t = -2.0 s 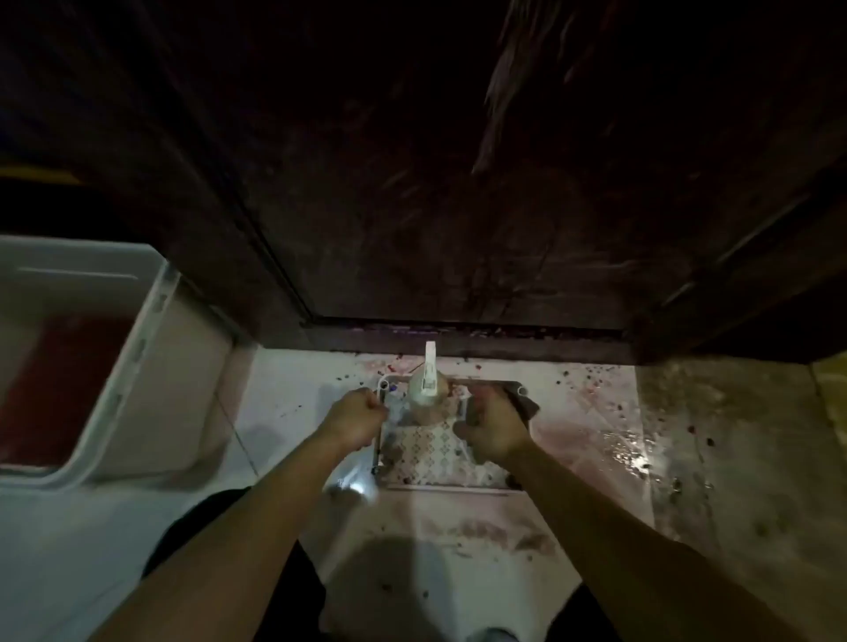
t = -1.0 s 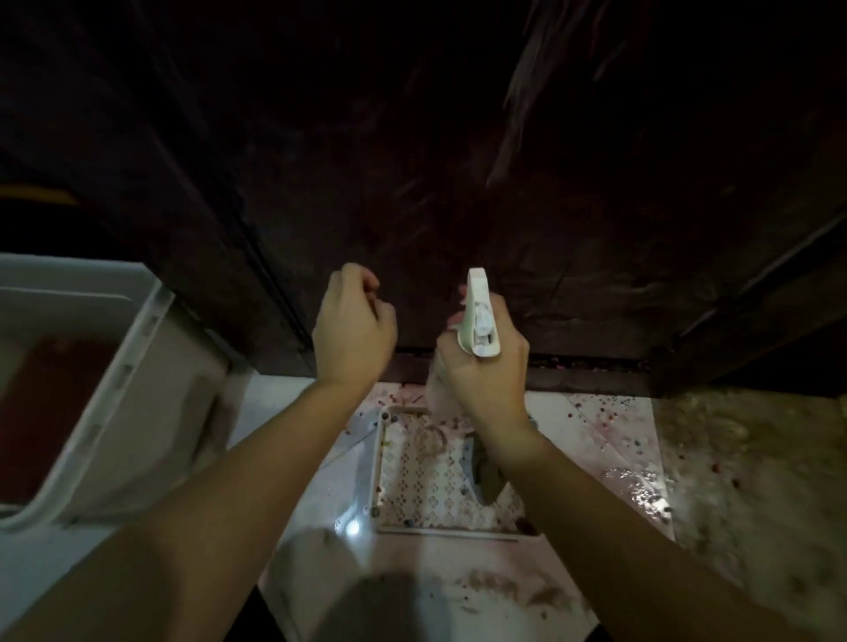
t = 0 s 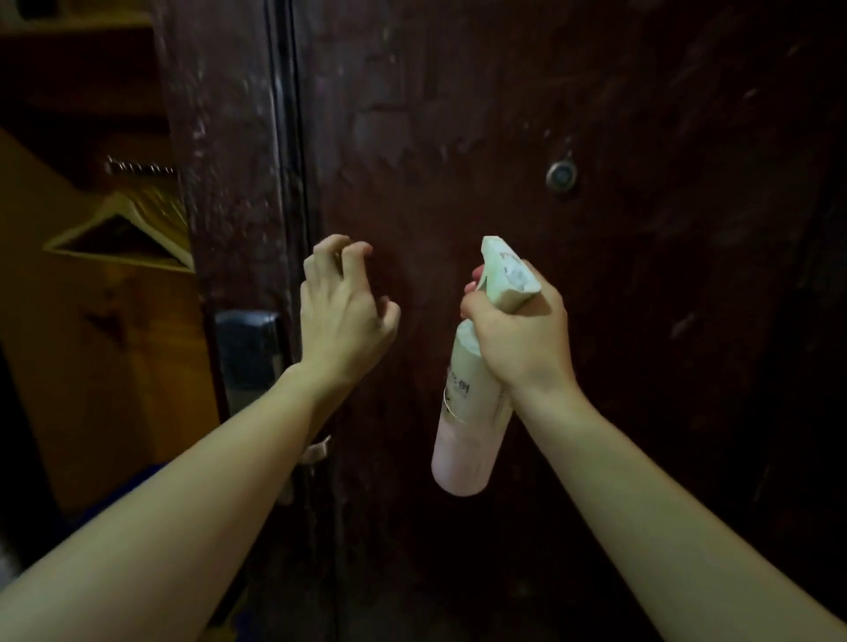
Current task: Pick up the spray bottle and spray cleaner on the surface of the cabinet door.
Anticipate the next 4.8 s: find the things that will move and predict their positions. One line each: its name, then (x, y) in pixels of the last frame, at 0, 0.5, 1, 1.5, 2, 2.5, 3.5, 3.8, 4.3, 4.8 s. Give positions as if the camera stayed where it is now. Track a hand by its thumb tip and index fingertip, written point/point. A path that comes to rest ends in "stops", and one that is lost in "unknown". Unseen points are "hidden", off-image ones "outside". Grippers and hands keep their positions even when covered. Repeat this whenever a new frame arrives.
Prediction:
white spray bottle with pink liquid: (476, 384) (482, 272) (432, 229) (364, 198) (396, 177) (466, 158) (567, 174) (596, 165) (616, 182) (642, 196)
left hand: (384, 300)/(361, 251) (407, 191)/(341, 99) (367, 135)/(323, 42) (345, 123)/(302, 10) (345, 129)/(329, 6) (404, 141)/(353, 6) (460, 136)/outside (471, 130)/outside (469, 133)/outside (473, 137)/(444, 1)
right hand: (469, 293)/(470, 285) (453, 122)/(469, 149) (402, 78)/(411, 109) (334, 51)/(329, 49) (364, 4)/(371, 37) outside/(457, 19) outside/(577, 26) (623, 1)/(614, 41) (652, 27)/(642, 62) (685, 45)/(676, 64)

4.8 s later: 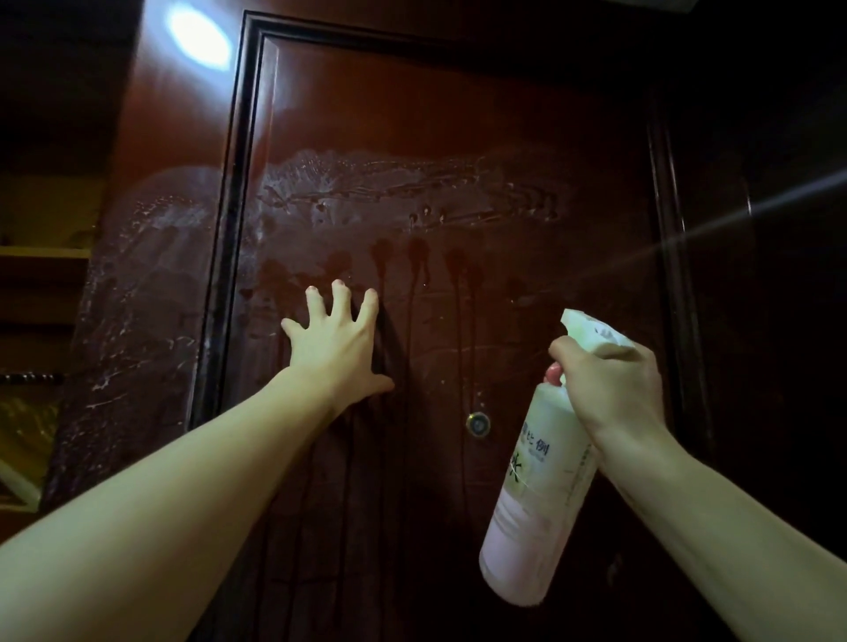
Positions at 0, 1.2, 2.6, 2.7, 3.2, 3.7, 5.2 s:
white spray bottle with pink liquid: (551, 461) (605, 490) (671, 532) (670, 540) (630, 579) (527, 610) (165, 576)
left hand: (395, 385)/(369, 285) (428, 404)/(391, 298) (455, 413)/(426, 308) (455, 414)/(427, 310) (444, 438)/(431, 330) (377, 468)/(390, 371) (168, 455)/(134, 399)
right hand: (555, 348)/(551, 360) (598, 375)/(592, 382) (664, 421)/(661, 432) (662, 428)/(661, 439) (591, 456)/(598, 474) (485, 475)/(491, 493) (131, 438)/(150, 450)

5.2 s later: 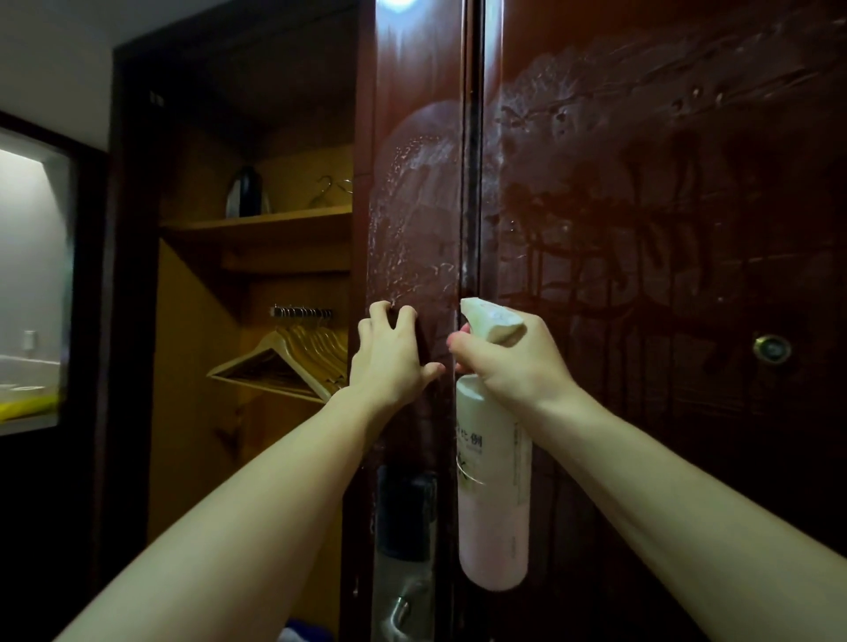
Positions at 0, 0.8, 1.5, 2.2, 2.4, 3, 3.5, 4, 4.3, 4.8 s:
white spray bottle with pink liquid: (492, 447) (502, 411) (545, 457) (597, 522) (625, 526) (708, 567) outside outside outside outside
left hand: (443, 363)/(411, 318) (437, 331)/(417, 293) (453, 357)/(421, 277) (486, 382)/(469, 292) (507, 403)/(484, 295) (570, 429)/(554, 315) (628, 455)/(608, 336) (698, 469)/(685, 350) (751, 482)/(766, 390) (817, 495)/outside
right hand: (451, 339)/(462, 350) (468, 293)/(482, 307) (511, 342)/(522, 356) (558, 390)/(566, 405) (592, 407)/(602, 423) (667, 429)/(670, 442) (765, 500)/(769, 515) outside outside outside

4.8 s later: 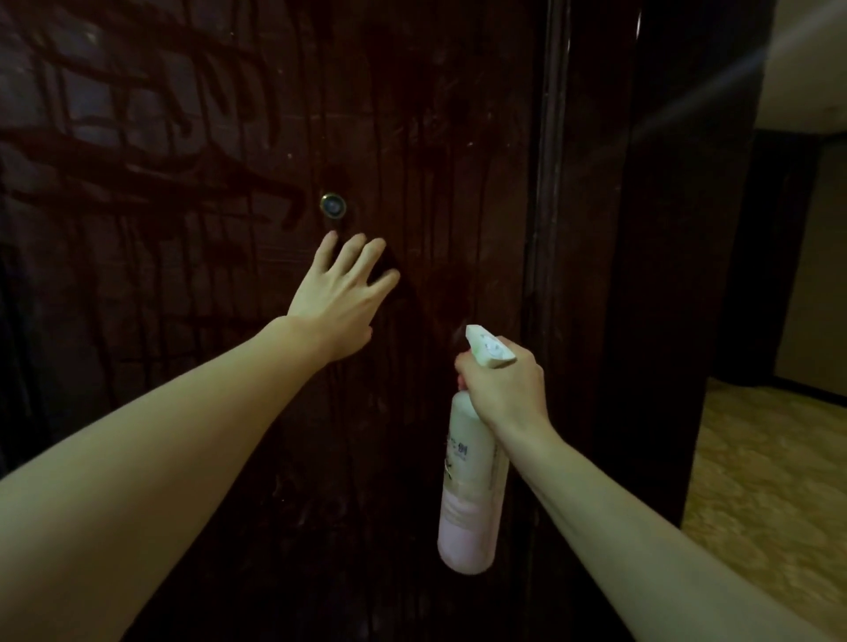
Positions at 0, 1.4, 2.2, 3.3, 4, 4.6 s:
white spray bottle with pink liquid: (476, 453) (545, 429) (535, 447) (388, 517) (217, 525) (88, 519)
left hand: (372, 325)/(397, 260) (416, 321)/(443, 254) (393, 343)/(420, 284) (236, 390)/(223, 299) (74, 411)/(80, 309) outside
right hand: (462, 356)/(465, 368) (538, 342)/(544, 354) (514, 373)/(526, 386) (358, 437)/(364, 445) (175, 430)/(185, 443) (32, 424)/(37, 440)

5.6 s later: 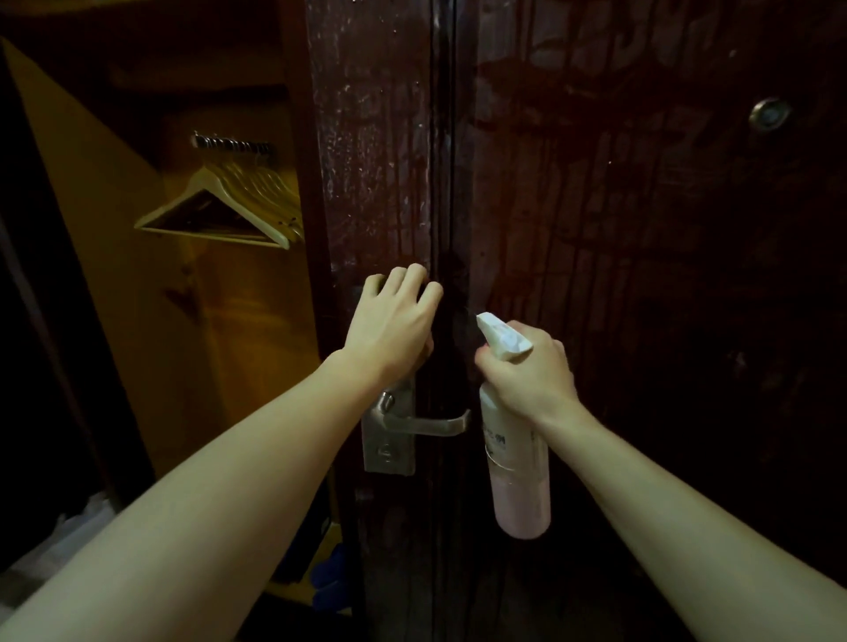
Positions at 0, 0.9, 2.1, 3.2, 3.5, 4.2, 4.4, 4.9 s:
white spray bottle with pink liquid: (513, 432) (603, 528) (808, 605) outside outside outside outside outside
left hand: (417, 340)/(422, 298) (519, 407)/(537, 314) (612, 406)/(662, 352) (717, 412)/(796, 369) (754, 415)/(834, 371) (803, 427)/outside (819, 429)/outside (808, 420)/outside
right hand: (483, 348)/(497, 364) (590, 431)/(598, 443) (792, 496)/(799, 516) outside outside outside outside outside

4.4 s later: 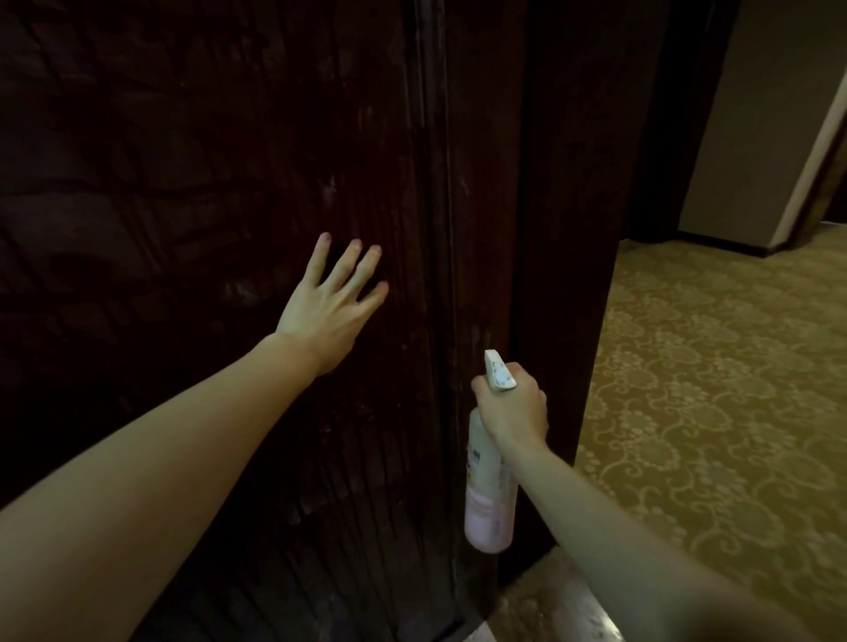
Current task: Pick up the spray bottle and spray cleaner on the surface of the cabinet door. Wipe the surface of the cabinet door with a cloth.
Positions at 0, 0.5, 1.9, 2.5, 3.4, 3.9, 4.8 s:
white spray bottle with pink liquid: (491, 455) (448, 423) (345, 526) outside outside outside outside
left hand: (356, 329)/(387, 271) (342, 325)/(367, 270) (226, 443)/(213, 386) (310, 633)/(300, 629) outside outside outside
right hand: (479, 375)/(483, 381) (423, 351)/(431, 359) (297, 463)/(312, 455) (349, 631)/(354, 622) outside outside outside

